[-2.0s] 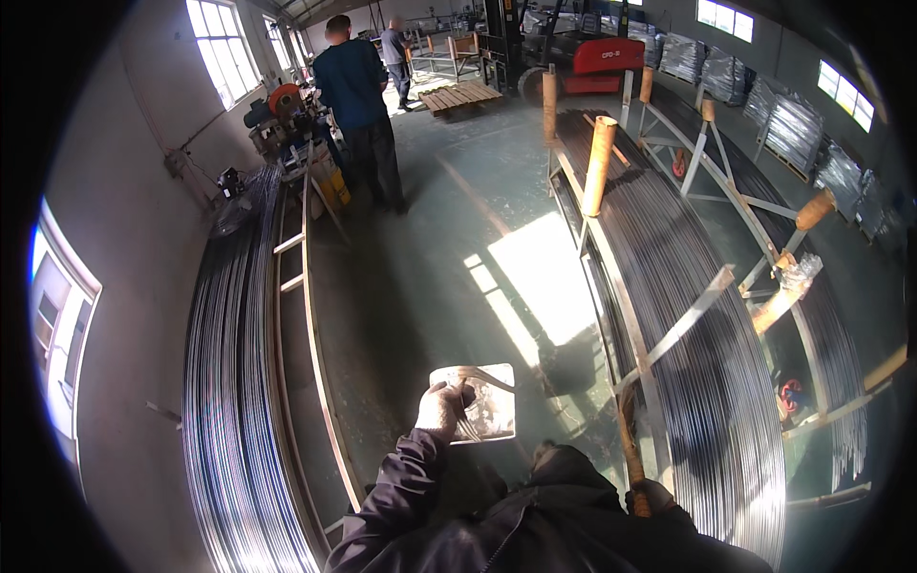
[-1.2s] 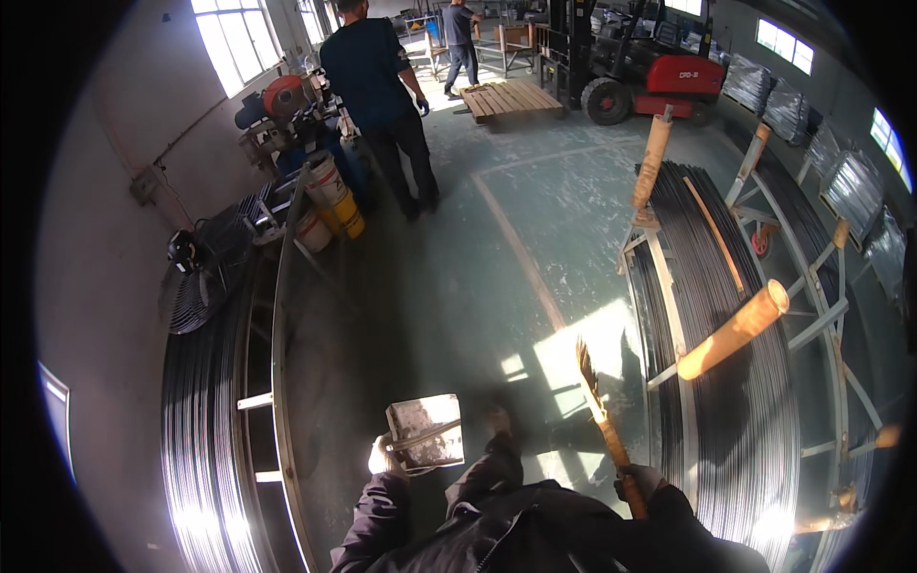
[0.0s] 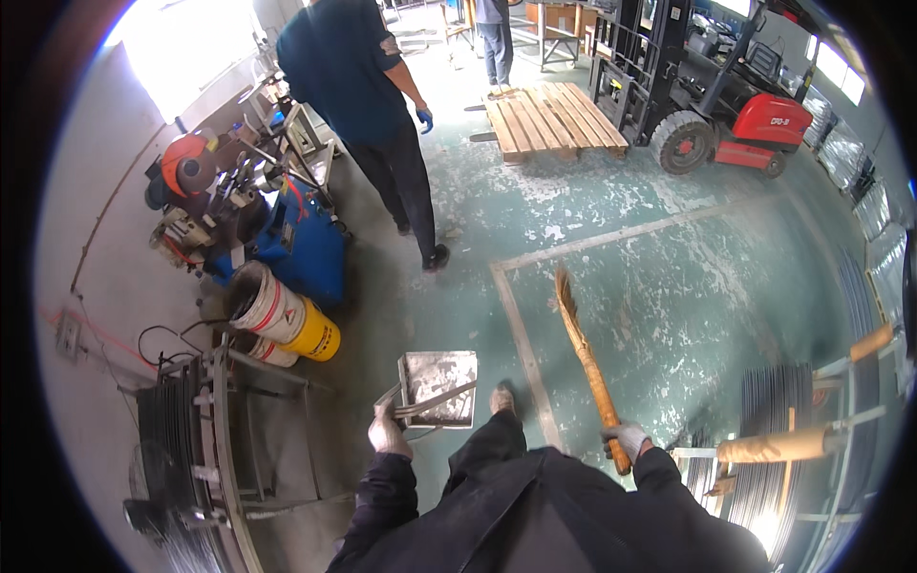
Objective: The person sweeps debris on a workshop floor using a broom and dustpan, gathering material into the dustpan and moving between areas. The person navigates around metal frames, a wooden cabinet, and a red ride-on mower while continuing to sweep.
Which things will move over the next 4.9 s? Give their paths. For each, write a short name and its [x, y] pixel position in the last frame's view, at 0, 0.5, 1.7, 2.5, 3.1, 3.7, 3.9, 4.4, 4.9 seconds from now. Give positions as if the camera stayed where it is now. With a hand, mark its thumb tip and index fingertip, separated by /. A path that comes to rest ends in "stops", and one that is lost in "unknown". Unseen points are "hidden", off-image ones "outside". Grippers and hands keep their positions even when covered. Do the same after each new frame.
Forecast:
metal long-handled dustpan: [438, 390] [457, 230] [438, 106] [426, 129] [424, 131] [415, 116] [414, 102] [406, 84] [398, 67]
straw broom: [587, 361] [546, 226] [458, 91] [452, 116] [452, 108] [459, 118] [455, 107] [443, 76] [437, 71]
left hand: [386, 401]/[392, 405] [409, 230]/[415, 240] [429, 104]/[432, 113] [425, 128]/[426, 135] [425, 129]/[426, 138] [421, 110]/[421, 120] [410, 98]/[410, 108] [391, 82]/[392, 88] [384, 64]/[384, 68]
right hand: [603, 433]/[604, 433] [573, 272]/[576, 270] [473, 93]/[475, 96] [470, 113]/[468, 117] [470, 105]/[470, 106] [488, 114]/[487, 118] [479, 103]/[482, 109] [455, 75]/[457, 80] [443, 68]/[451, 75]

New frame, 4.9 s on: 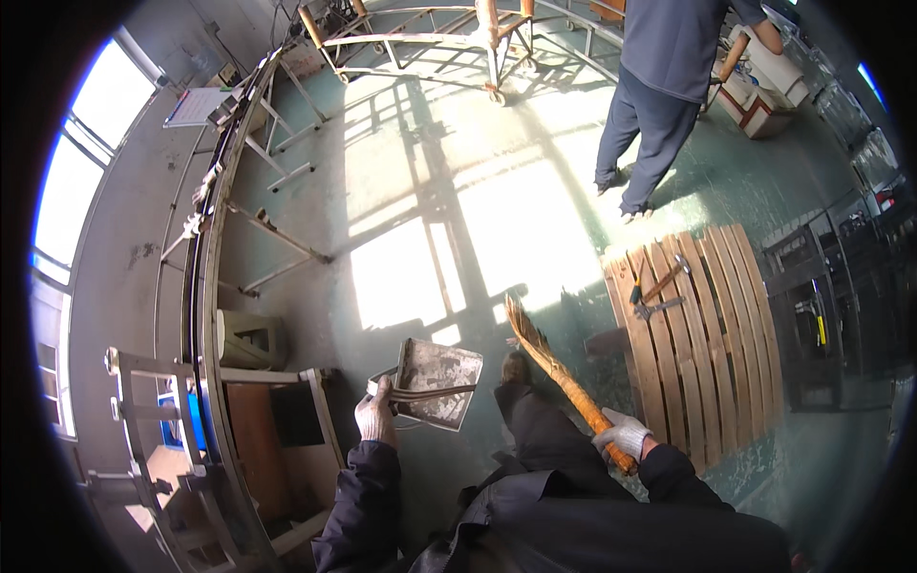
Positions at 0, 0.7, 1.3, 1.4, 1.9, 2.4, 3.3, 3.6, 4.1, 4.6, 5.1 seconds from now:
metal long-handled dustpan: [436, 384] [439, 130] [506, 47] [511, 39] [546, 16] outside outside outside outside outside outside
straw broom: [559, 372] [523, 155] [543, 69] [546, 66] [571, 37] [583, 24] outside outside outside outside outside
left hand: [383, 377]/[391, 388] [400, 113]/[401, 126] [487, 36]/[482, 47] [497, 27]/[492, 39] [539, 4]/[536, 11] outside/[557, 1] outside outside outside outside outside
right hand: [595, 440]/[601, 408] [523, 193]/[524, 203] [529, 85]/[533, 90] [536, 79]/[541, 82] [562, 44]/[565, 49] [583, 22]/[592, 34] outside outside outside outside outside

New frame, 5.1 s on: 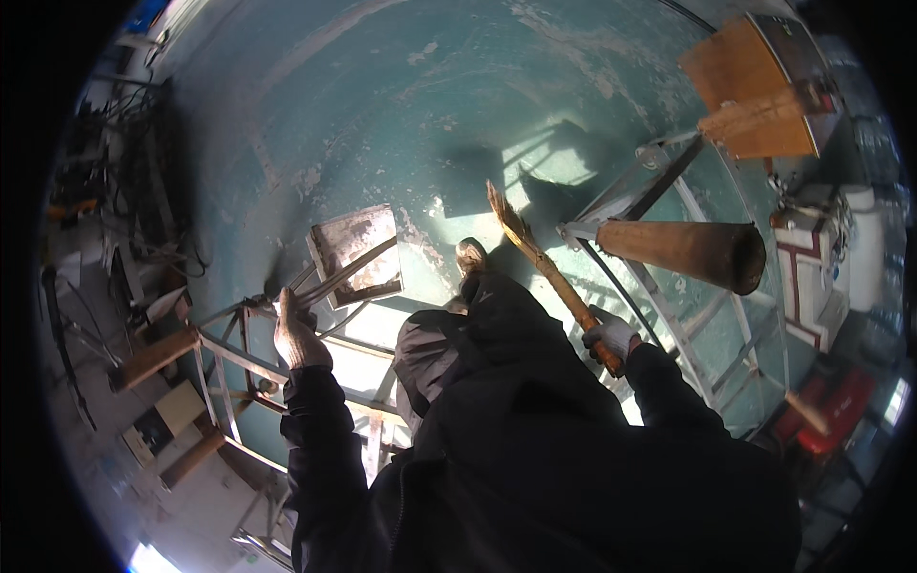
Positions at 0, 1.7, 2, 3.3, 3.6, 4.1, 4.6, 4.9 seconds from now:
metal long-handled dustpan: [357, 256] [246, 175] [252, 136] [325, 6] outside outside [752, 60] [779, 100]
straw broom: [542, 262] [393, 110] [416, 109] [528, 13] outside [743, 49] [787, 143] [789, 169]
left hand: [282, 291]/[296, 297] [180, 200]/[191, 207] [167, 180]/[176, 190] outside outside outside [775, 36]/[762, 34] [802, 81]/[791, 83]
right hand: [584, 339]/[587, 310] [367, 148]/[371, 148] [398, 160]/[404, 157] [480, 36]/[474, 39] outside [722, 35]/[716, 32] [782, 119]/[781, 115] [790, 152]/[788, 146]

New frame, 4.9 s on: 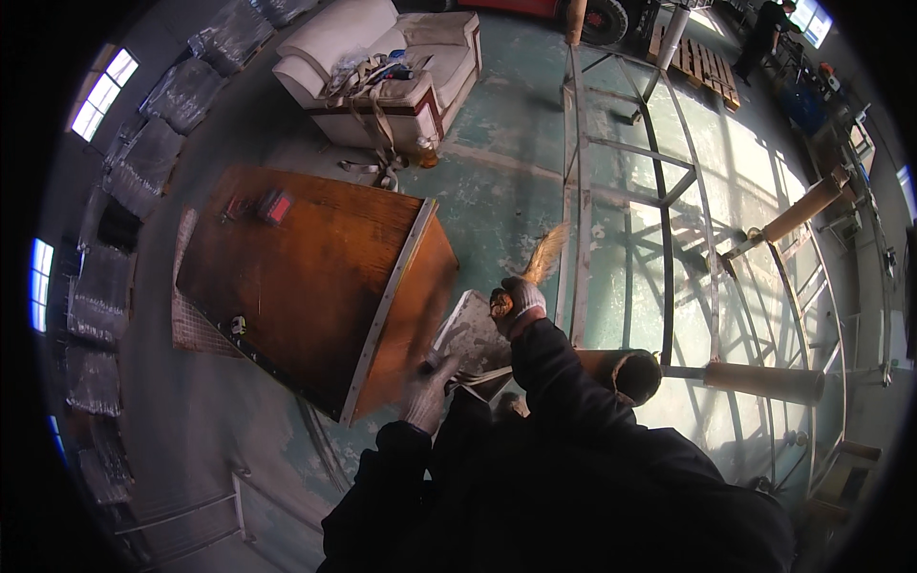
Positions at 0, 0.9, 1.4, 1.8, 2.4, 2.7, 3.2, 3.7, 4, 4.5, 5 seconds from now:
metal long-handled dustpan: [473, 341] [493, 188] [455, 163] [432, 161] [416, 162] [413, 170] [409, 174] [413, 201] [385, 182] stops
straw broom: [536, 268] [545, 182] [510, 164] [496, 128] [425, 108] [382, 122] [384, 144] [380, 159] [372, 175] [391, 190] [402, 196]
beige lifting straps: [370, 103] [370, 103] [370, 103] [370, 103] [370, 103] [370, 103] [370, 103] [370, 103] [370, 103] [371, 124] [364, 124]
left hand: [455, 359]/[457, 358] [471, 165]/[474, 176] [435, 143]/[443, 156] [413, 145]/[419, 153] [404, 150]/[411, 159] [404, 161]/[411, 170] [410, 170]/[418, 177] [425, 193]/[435, 205] [400, 160]/[407, 163] [427, 148]/[430, 156] [438, 149]/[440, 159]
right hand: [505, 275]/[498, 281] [545, 200]/[548, 205] [521, 177]/[523, 182] [529, 135]/[530, 142] [474, 92]/[468, 103] [437, 100]/[432, 109] [427, 109]/[421, 124] [422, 126]/[418, 137] [420, 137]/[415, 150] [400, 171]/[386, 171] [374, 168]/[372, 168]

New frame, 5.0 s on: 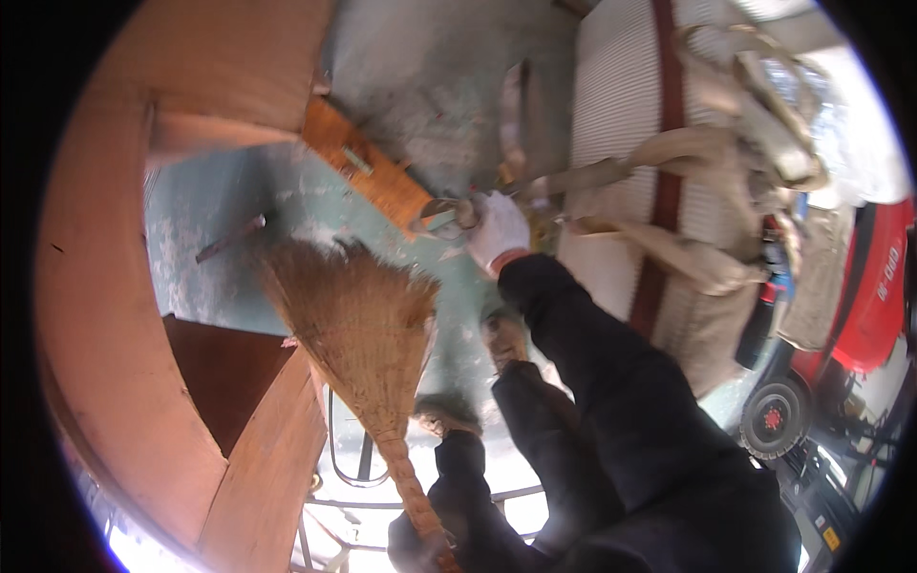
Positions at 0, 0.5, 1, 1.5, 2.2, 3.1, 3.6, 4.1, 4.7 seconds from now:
straw broom: [372, 370] [383, 380] [374, 391] [389, 425] [421, 394] [451, 402] [460, 417] [435, 456] [475, 423]
beige lifting straps: [616, 172] [795, 128] [688, 140] [773, 118] [758, 118] stops
wooden drawer front with handle: [365, 168] [365, 168] [365, 168] [365, 168] [365, 168] [359, 164] [391, 242] [840, 280] [786, 245]
left hand: [439, 532]/[426, 517] [438, 556]/[421, 536] [429, 558]/[412, 541] [443, 566]/[432, 547] outside/[441, 556] [483, 547]/[466, 538] [471, 553]/[452, 537] [438, 568]/[424, 556] outside/[464, 559]
right hand: [470, 216]/[474, 205] [889, 268]/[897, 255] [567, 211]/[566, 204] [859, 243]/[849, 228] [566, 456]/[575, 430] [404, 236]/[424, 182] [442, 363]/[447, 315] [695, 444]/[773, 397] [501, 557]/[502, 529]

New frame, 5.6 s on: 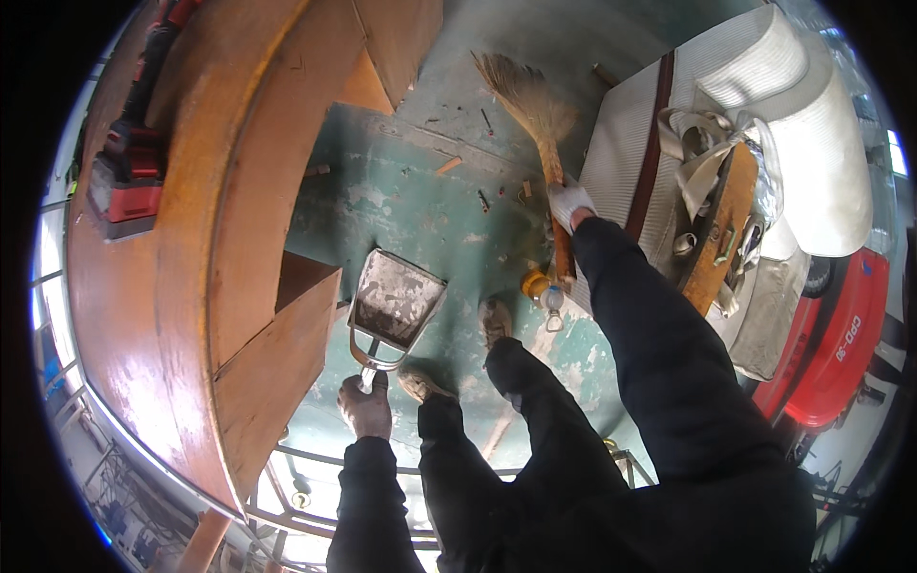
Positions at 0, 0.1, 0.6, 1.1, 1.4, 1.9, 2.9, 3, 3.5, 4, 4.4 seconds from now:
metal long-handled dustpan: [397, 299] [397, 298] [395, 295] [392, 298] [392, 299] [394, 299] [392, 310] [391, 314] [403, 350] [404, 378] [397, 396]
straw broom: [542, 136] [531, 148] [546, 230] [513, 199] [486, 206] [497, 266] [468, 294] [487, 256] [394, 238] [485, 239] [450, 389]
left hand: [381, 373]/[358, 380] [377, 368]/[349, 374] [385, 358]/[374, 356] [390, 357]/[380, 356] [394, 361]/[383, 358] [392, 358]/[385, 354] [392, 374]/[388, 372] [390, 383]/[387, 379] [411, 421]/[406, 416] [414, 438]/[406, 430] [417, 442]/[410, 435]
right hand: [548, 193]/[546, 190] [539, 203]/[539, 203] [545, 276]/[537, 283] [529, 280]/[527, 279] [498, 277]/[508, 277] [533, 361]/[537, 350] [540, 381]/[549, 354] [540, 346]/[549, 316] [473, 272]/[464, 247] [538, 307]/[553, 295] [524, 448]/[517, 414]

